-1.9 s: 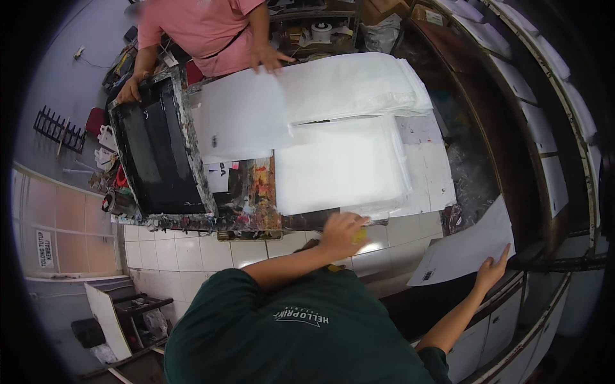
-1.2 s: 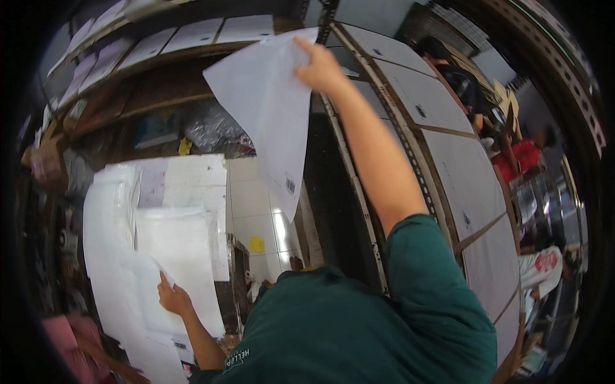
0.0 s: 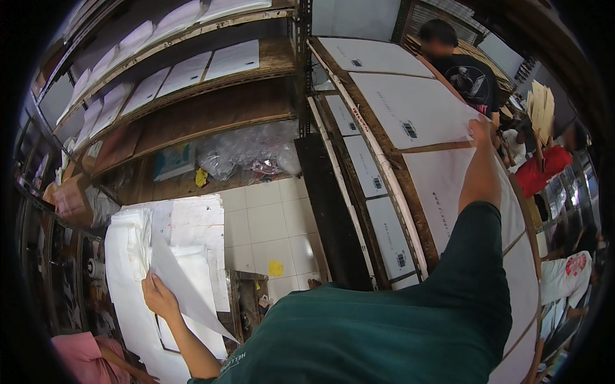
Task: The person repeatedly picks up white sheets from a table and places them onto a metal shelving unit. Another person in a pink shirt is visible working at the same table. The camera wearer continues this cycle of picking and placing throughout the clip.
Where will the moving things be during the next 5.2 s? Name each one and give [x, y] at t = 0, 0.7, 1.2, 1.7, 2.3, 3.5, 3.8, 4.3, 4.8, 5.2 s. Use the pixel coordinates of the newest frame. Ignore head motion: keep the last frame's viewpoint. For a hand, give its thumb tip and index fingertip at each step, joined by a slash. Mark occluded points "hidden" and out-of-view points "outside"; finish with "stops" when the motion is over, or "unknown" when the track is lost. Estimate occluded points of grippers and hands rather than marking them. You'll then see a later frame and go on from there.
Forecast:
white printed sheet: [184, 286] [175, 244] [186, 210] [209, 172] [206, 254] [277, 292] [283, 276] [290, 306] [266, 332] [249, 345]
white printed sheet: hidden hidden hidden hidden [165, 368] [165, 368] [165, 368] [165, 368] [165, 368] [161, 339]
left hand: [153, 276]/[149, 271] [130, 241]/[131, 232] [136, 174]/[141, 164] [205, 134]/[205, 126] [247, 143]/[237, 145] [240, 321]/[225, 307] [242, 328]/[226, 315] [253, 359]/[234, 352] [189, 349]/[167, 356] [166, 328]/[159, 320]
right hand: [471, 123]/[477, 113] [474, 125]/[487, 124] [453, 86]/[464, 81] [219, 187]/[211, 173] [256, 166]/[244, 156] [306, 245]/[298, 212] [302, 255]/[295, 221] [313, 240]/[301, 214] [295, 268]/[273, 242] [329, 196]/[324, 131]

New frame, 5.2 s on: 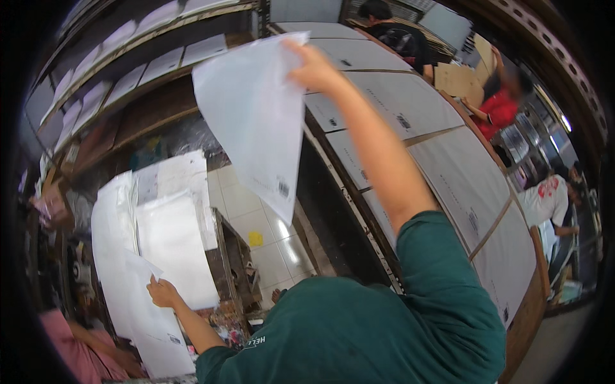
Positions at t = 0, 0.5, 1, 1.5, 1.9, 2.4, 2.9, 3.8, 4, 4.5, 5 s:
white printed sheet: [255, 120] [403, 102] [401, 107] [399, 106] [394, 105] [394, 104] [391, 103] [529, 206] stops
white printed sheet: [154, 302] [169, 264] [195, 247] [201, 218] [210, 208] [220, 201] [223, 201] [269, 151] [292, 148] [284, 163] [298, 207]
left hand: [159, 284]/[151, 277] [160, 256]/[150, 246] [155, 228]/[150, 214] [155, 195]/[153, 184] [161, 184]/[161, 173] [163, 173]/[164, 167] [163, 167]/[164, 162] [268, 159]/[265, 156] [284, 166]/[281, 161] [289, 213]/[280, 204] [261, 264]/[248, 259]
right hand: [297, 76]/[291, 45] [461, 110]/[465, 98] [459, 116]/[462, 104] [457, 116]/[459, 105] [452, 113]/[456, 102] [453, 111]/[459, 98] [455, 117]/[465, 115] [261, 165]/[258, 148] [278, 157]/[278, 150] [292, 162]/[285, 150] [317, 160]/[308, 153]

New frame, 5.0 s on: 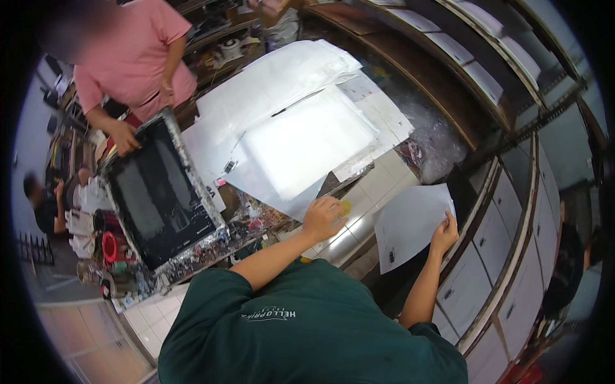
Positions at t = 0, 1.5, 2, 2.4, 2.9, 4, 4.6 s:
white printed sheet: [408, 223] [467, 351] [464, 350] [465, 354] [461, 382] stops
white printed sheet: [274, 178] [345, 244] [361, 256] [372, 254] [370, 254] [423, 367] outside
white printed sheet: hidden outside outside outside outside [277, 156] [278, 155]
left hand: [347, 214]/[346, 201] [343, 237]/[352, 226] [353, 229]/[363, 217] [361, 226]/[374, 213] [411, 198]/[417, 197] [304, 161]/[288, 147] [289, 129]/[289, 128]
right hand: [447, 218]/[449, 207] outside outside outside [433, 286]/[450, 278] outside outside

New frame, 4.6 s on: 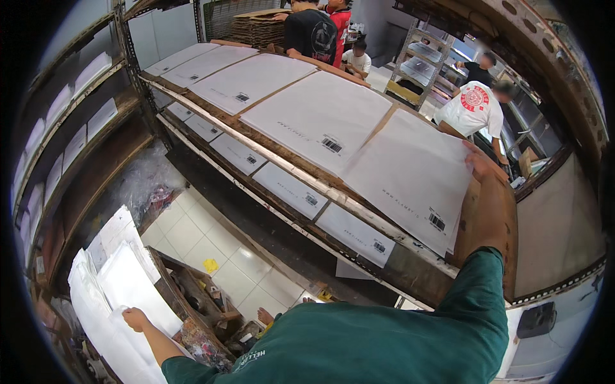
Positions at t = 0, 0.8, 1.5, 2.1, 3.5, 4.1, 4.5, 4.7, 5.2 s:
white printed sheet: [139, 322] [145, 271] [206, 247] [213, 282] [242, 245] [372, 220] [371, 218] [370, 217] [362, 221]
white printed sheet: hidden hidden [127, 381] [127, 381] [155, 339] [173, 299] [214, 301] [218, 302] [213, 287]
left hand: [128, 311]/[128, 311] [105, 252]/[102, 248] [222, 216]/[212, 215] [238, 224]/[225, 223] [155, 312]/[155, 315] [190, 307]/[185, 304] [209, 305]/[196, 300] [201, 307]/[188, 301] [198, 295]/[198, 289]
right hand: [470, 161]/[464, 142] [466, 151]/[466, 136] [243, 242]/[236, 220] [223, 215]/[224, 204] [293, 241]/[274, 216] [422, 202]/[424, 187] [415, 196]/[416, 180] [415, 197]/[416, 183] [388, 211]/[396, 201]

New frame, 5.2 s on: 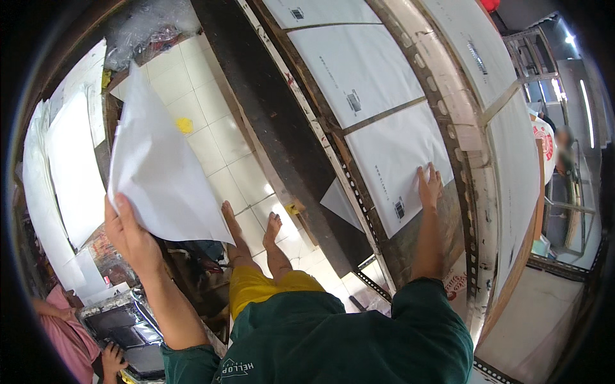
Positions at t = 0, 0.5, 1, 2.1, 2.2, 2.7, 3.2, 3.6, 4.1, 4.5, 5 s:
white printed sheet: [161, 168] [192, 172] [160, 88] [270, 48] [329, 67] [351, 63] [351, 59] [348, 70] stops
white printed sheet: hidden hidden [67, 307] [78, 204] [79, 203] [108, 134] [134, 113] [129, 103] [82, 110] [75, 84] [65, 56]
left hand: [118, 197]/[127, 182] [167, 161]/[160, 134] [202, 86]/[191, 91] [109, 181]/[102, 182] [106, 182]/[102, 183] [104, 142]/[107, 145] [100, 134]/[107, 137] [101, 136]/[107, 136] [129, 98]/[134, 99] [135, 74]/[139, 77] [116, 97]/[125, 101]
right hand: [420, 170]/[432, 164] [280, 198]/[278, 179] [197, 155]/[191, 123] [402, 86]/[399, 65] [434, 106]/[432, 92] [427, 102]/[437, 91] [426, 99]/[435, 85] [417, 105]/[425, 99] [215, 113]/[213, 98] [158, 104]/[139, 89] [162, 30]/[142, 18]

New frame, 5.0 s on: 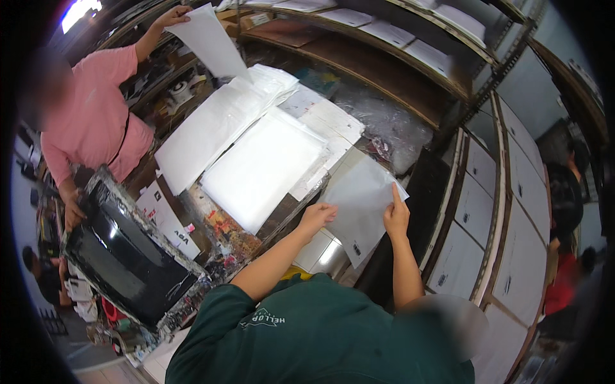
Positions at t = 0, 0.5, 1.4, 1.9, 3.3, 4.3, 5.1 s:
white printed sheet: [363, 204] [380, 193] [459, 280] [457, 285] [428, 324] stops
left hand: [336, 207]/[335, 211] [297, 226]/[293, 220] [294, 239]/[287, 228] [294, 239]/[287, 229] [297, 239]/[293, 229] [299, 257]/[304, 256] [318, 255]/[320, 251]
right hand: [392, 208]/[395, 185] [386, 214]/[390, 184] [477, 313]/[488, 312] [476, 317]/[485, 318] [364, 250]/[370, 239] [344, 286]/[340, 278] [354, 277]/[355, 273]

